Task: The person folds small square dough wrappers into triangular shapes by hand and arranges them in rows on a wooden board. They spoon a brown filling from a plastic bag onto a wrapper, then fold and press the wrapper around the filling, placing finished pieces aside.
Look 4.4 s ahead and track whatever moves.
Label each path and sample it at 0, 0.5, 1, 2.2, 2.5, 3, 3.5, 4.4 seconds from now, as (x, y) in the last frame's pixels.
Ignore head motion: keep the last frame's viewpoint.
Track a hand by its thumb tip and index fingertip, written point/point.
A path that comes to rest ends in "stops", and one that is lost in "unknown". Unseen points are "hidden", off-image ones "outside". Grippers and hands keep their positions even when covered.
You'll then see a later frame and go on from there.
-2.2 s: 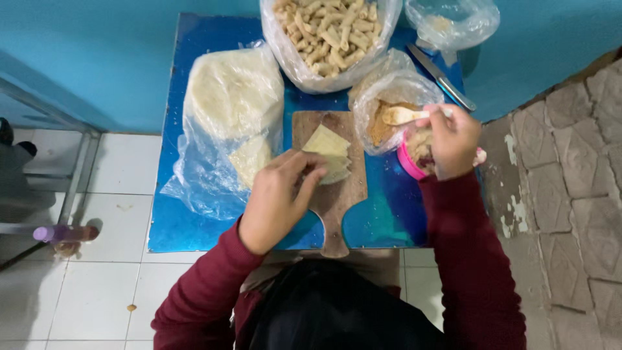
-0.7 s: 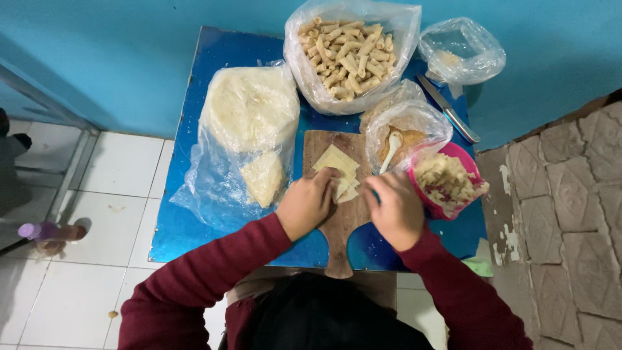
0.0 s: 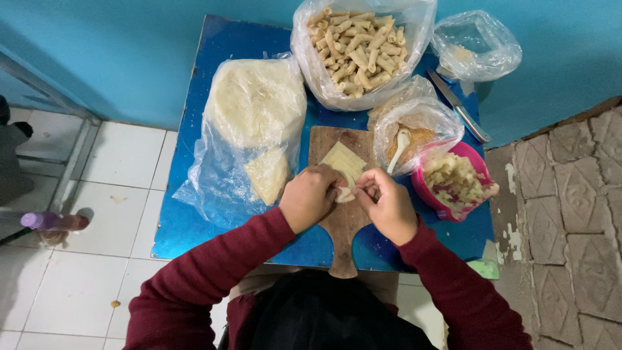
left hand: (337, 190)/(341, 183) (338, 194)/(342, 187) (346, 203)/(341, 187) (334, 188)/(336, 183) (335, 185)/(338, 181) (332, 186)/(338, 180) (333, 184)/(338, 180) (338, 186)/(337, 180)

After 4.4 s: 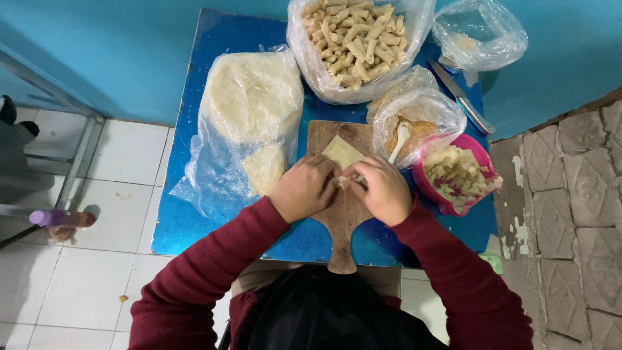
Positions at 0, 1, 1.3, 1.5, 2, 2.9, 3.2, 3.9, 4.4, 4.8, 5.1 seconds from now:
small white plastic spoon: (400, 140) (400, 140) (400, 140) (400, 140) (400, 140) (400, 140) (400, 140) (426, 129) (431, 135) (384, 163) (369, 172)
left hand: (335, 181)/(334, 175) (334, 180)/(333, 172) (332, 177)/(331, 167) (330, 174)/(330, 167) (328, 174)/(321, 156) (328, 174)/(321, 165) stops
right hand: (347, 185)/(349, 175) (348, 172)/(350, 171) (348, 172)/(348, 168) (343, 170)/(347, 167) (343, 170)/(337, 158) (392, 138)/(387, 138) (395, 162)/(390, 161) (433, 123)/(435, 120) (449, 131)/(447, 127) (403, 163)/(401, 157) (387, 182)/(379, 173)

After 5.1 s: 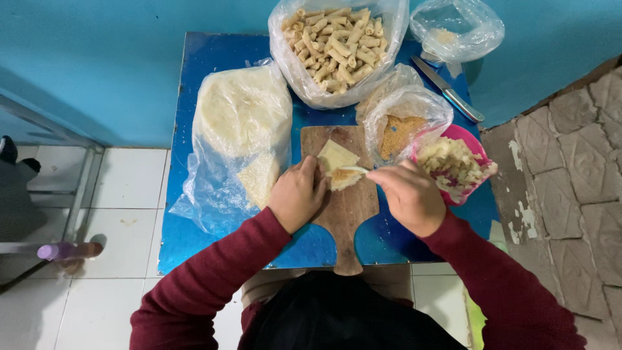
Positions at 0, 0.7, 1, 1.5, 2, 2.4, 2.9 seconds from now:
small white plastic spoon: (362, 171) (393, 133) stops
left hand: (326, 178)/(315, 172) (328, 168)/(326, 158) (332, 177)/(330, 164) (331, 180)/(331, 168) (337, 186)/(331, 174) (333, 171)/(327, 167) (330, 175)/(327, 171)
right hand: (381, 179)/(373, 171) (377, 164)/(377, 157) (355, 177)/(360, 172) (349, 178)/(345, 172) (346, 176)/(343, 173) (342, 172)/(346, 171) (343, 172)/(339, 169)

